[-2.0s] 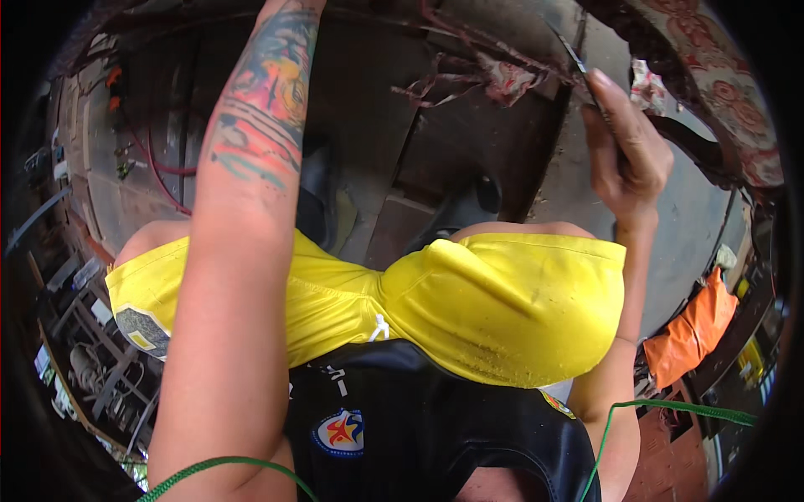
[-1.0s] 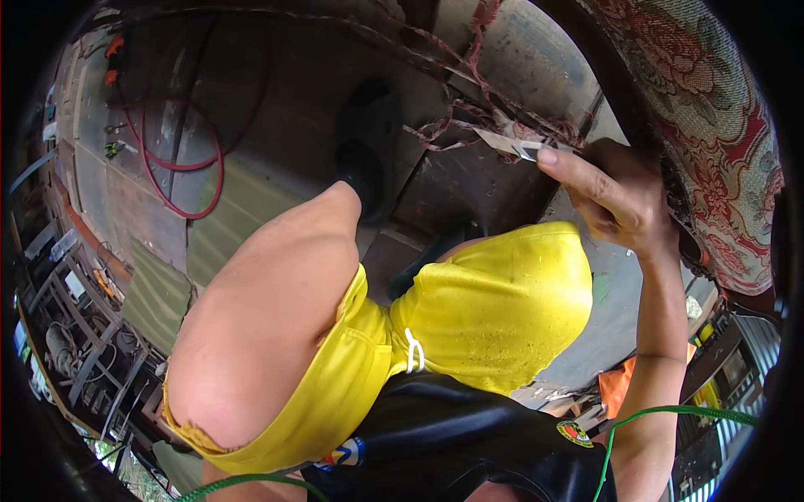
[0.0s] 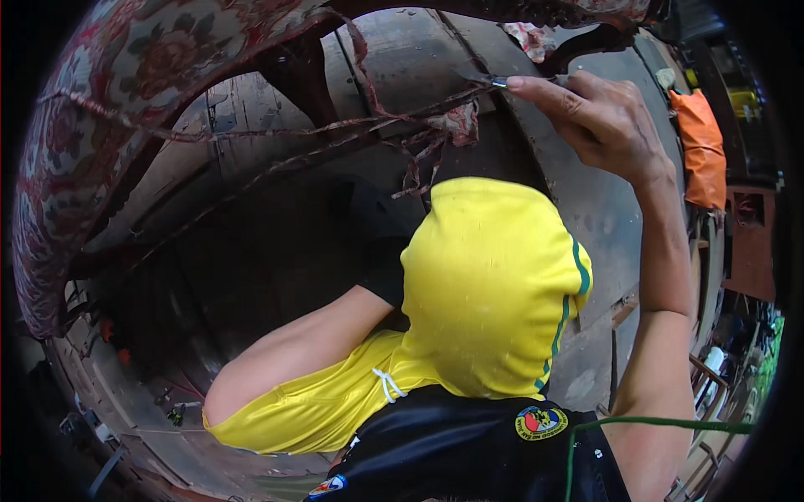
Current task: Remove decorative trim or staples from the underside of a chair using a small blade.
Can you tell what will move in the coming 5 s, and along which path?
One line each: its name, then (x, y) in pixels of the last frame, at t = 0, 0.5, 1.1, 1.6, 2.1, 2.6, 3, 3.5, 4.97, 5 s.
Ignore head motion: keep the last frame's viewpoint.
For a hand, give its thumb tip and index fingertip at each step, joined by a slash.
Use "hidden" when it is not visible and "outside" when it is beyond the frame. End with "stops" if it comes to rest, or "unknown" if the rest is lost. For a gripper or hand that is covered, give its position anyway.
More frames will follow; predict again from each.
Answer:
metal snap-off utility knife: (505, 82) (647, 120) (261, 168) (388, 105) (442, 21) outside outside outside outside outside
strip of red floral edge fabric: hidden (370, 47) (370, 47) (370, 47) (350, 26) (346, 19) (342, 6) (369, 14) (359, 24) (360, 23)
left hand: (295, 347)/(288, 333) (298, 366)/(295, 355) (326, 393)/(324, 385) (303, 143)/(305, 123) (313, 26)/(316, 23) (366, 25)/(326, 10) outside (327, 22)/(355, 20) (314, 22)/(342, 21) (314, 22)/(341, 21)
right hand: (552, 111)/(510, 89) (657, 171)/(656, 118) (323, 145)/(234, 209) (464, 105)/(370, 110) (496, 30)/(426, 25) (501, 12)/outside outside (479, 1)/outside outside outside

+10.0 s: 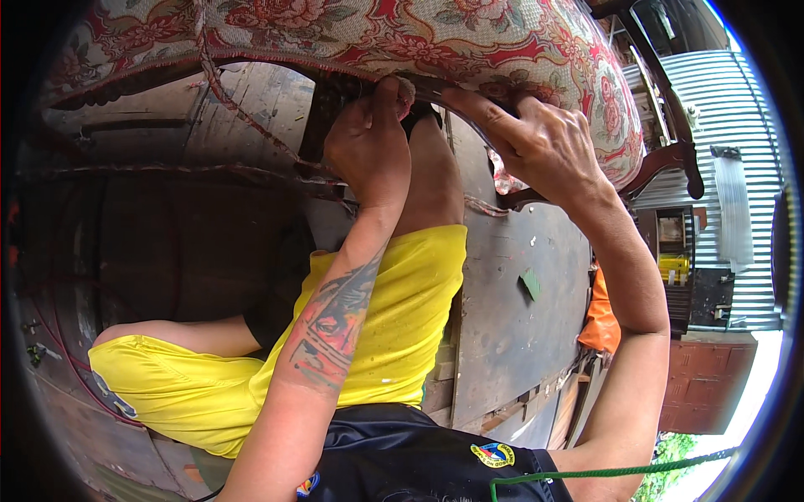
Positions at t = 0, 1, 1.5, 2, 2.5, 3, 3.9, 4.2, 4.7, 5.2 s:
metal snap-off utility knife: (447, 95) (490, 181) (434, 199) (447, 203) (438, 205) (417, 204) (384, 111) (384, 107) stops
strip of red floral edge fabric: (407, 93) (391, 106) (399, 101) (408, 104) (391, 116) (389, 105) (379, 90) stops
left hand: (390, 81)/(400, 97) (342, 93)/(326, 85) (335, 74)/(344, 74) (377, 68)/(372, 81) (328, 34)/(320, 49) (355, 87)/(335, 50) (329, 92)/(361, 71) stops
right hand: (503, 118)/(446, 94) (476, 209)/(501, 178) (421, 230)/(454, 189) (422, 228)/(461, 193) (414, 231)/(461, 195) (399, 230)/(435, 194) (384, 151)/(397, 112) (377, 150)/(398, 107) stops

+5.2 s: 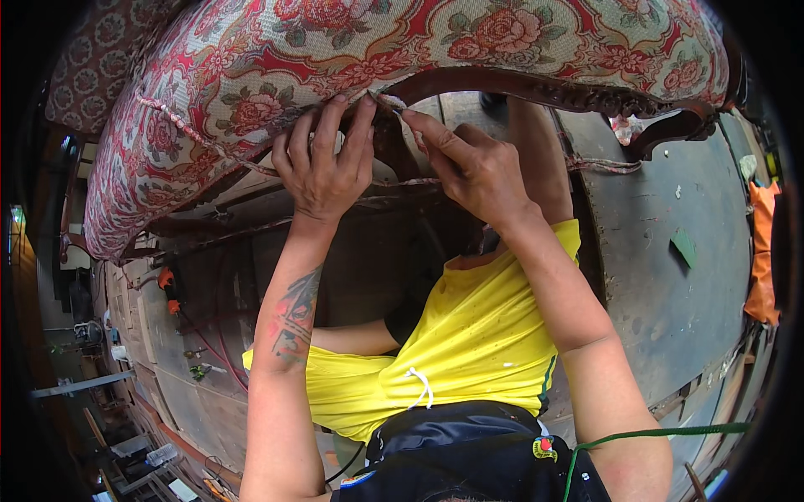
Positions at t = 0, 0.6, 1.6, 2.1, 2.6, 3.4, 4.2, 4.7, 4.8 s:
strip of red floral edge fabric: (394, 104) (406, 116) (405, 124) (412, 133) (404, 128) (406, 131) (410, 132) (412, 137) (408, 140)
left hand: (361, 129)/(367, 101) (359, 130)/(372, 103) (366, 129)/(370, 103) (367, 125)/(367, 101) (366, 127)/(367, 102) (365, 107)/(359, 101) stops

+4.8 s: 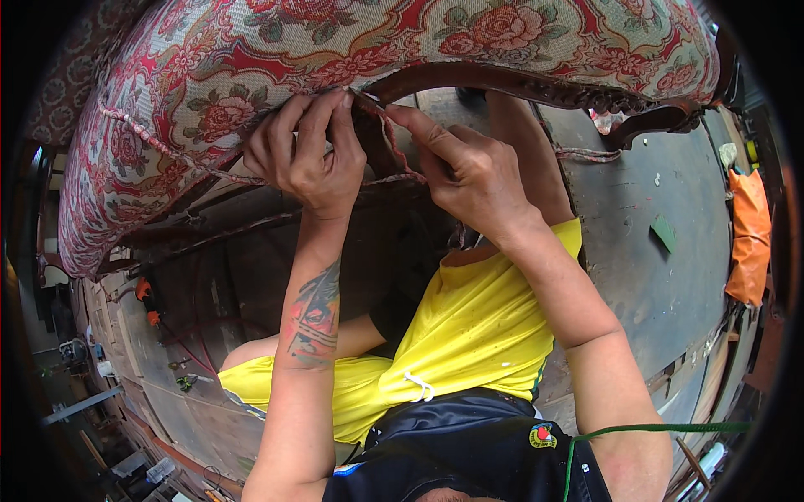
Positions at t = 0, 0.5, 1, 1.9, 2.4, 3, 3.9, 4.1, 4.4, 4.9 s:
metal snap-off utility knife: (388, 112) (392, 116) (390, 115) (385, 115) (400, 120) (480, 141) (399, 120) (399, 121) (401, 115) (402, 101)
strip of red floral edge fabric: (391, 138) (392, 136) (397, 131) (391, 127) (385, 123) (385, 135) (379, 141) (380, 141) (385, 137) (396, 132)
left hand: (341, 100)/(341, 94) (343, 101)/(341, 94) (348, 101)/(338, 94) (342, 100)/(337, 94) (335, 125)/(333, 126) (320, 111)/(347, 108) (334, 107)/(334, 109) (334, 107)/(336, 109) (343, 105)/(345, 111) (351, 101)/(360, 108)
right hand: (430, 150)/(397, 110) (424, 156)/(397, 116) (419, 157)/(397, 112) (421, 160)/(392, 113) (428, 161)/(411, 118) (471, 171)/(489, 132) (425, 151)/(407, 104) (423, 151)/(407, 105) (428, 155)/(410, 107) (461, 130)/(409, 99)

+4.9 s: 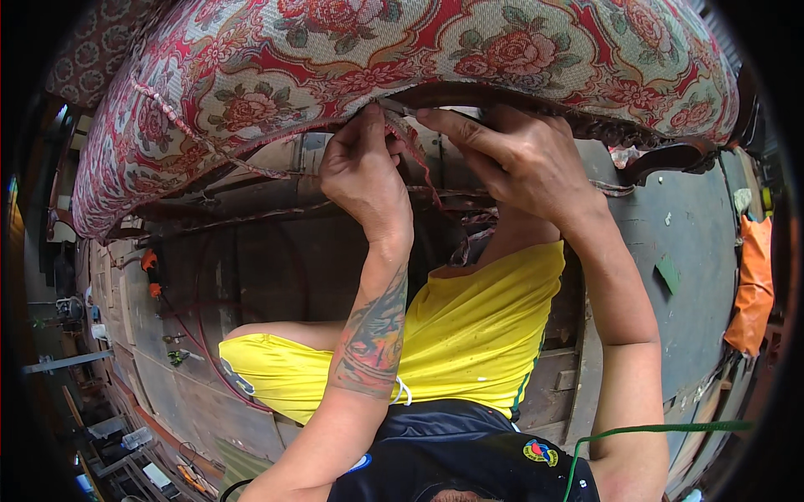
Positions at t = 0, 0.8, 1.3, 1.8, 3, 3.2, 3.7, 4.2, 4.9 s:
metal snap-off utility knife: (417, 114) (414, 111) (407, 102) (415, 100) (414, 113) (414, 111) (409, 103) (428, 107) (408, 119)
left hand: (370, 109)/(378, 117) (375, 110)/(379, 114) (375, 110)/(381, 114) (375, 107)/(381, 112) (373, 107)/(377, 116) (375, 107)/(378, 113) (376, 104)/(380, 113) (365, 113)/(364, 110) (359, 104)/(360, 113)
right hand: (471, 148)/(422, 114) (480, 140)/(417, 105) (485, 113)/(416, 97) (496, 110)/(421, 96) (476, 137)/(421, 111) (477, 136)/(417, 109) (488, 116)/(424, 98) (496, 134)/(438, 107) (445, 154)/(414, 117)

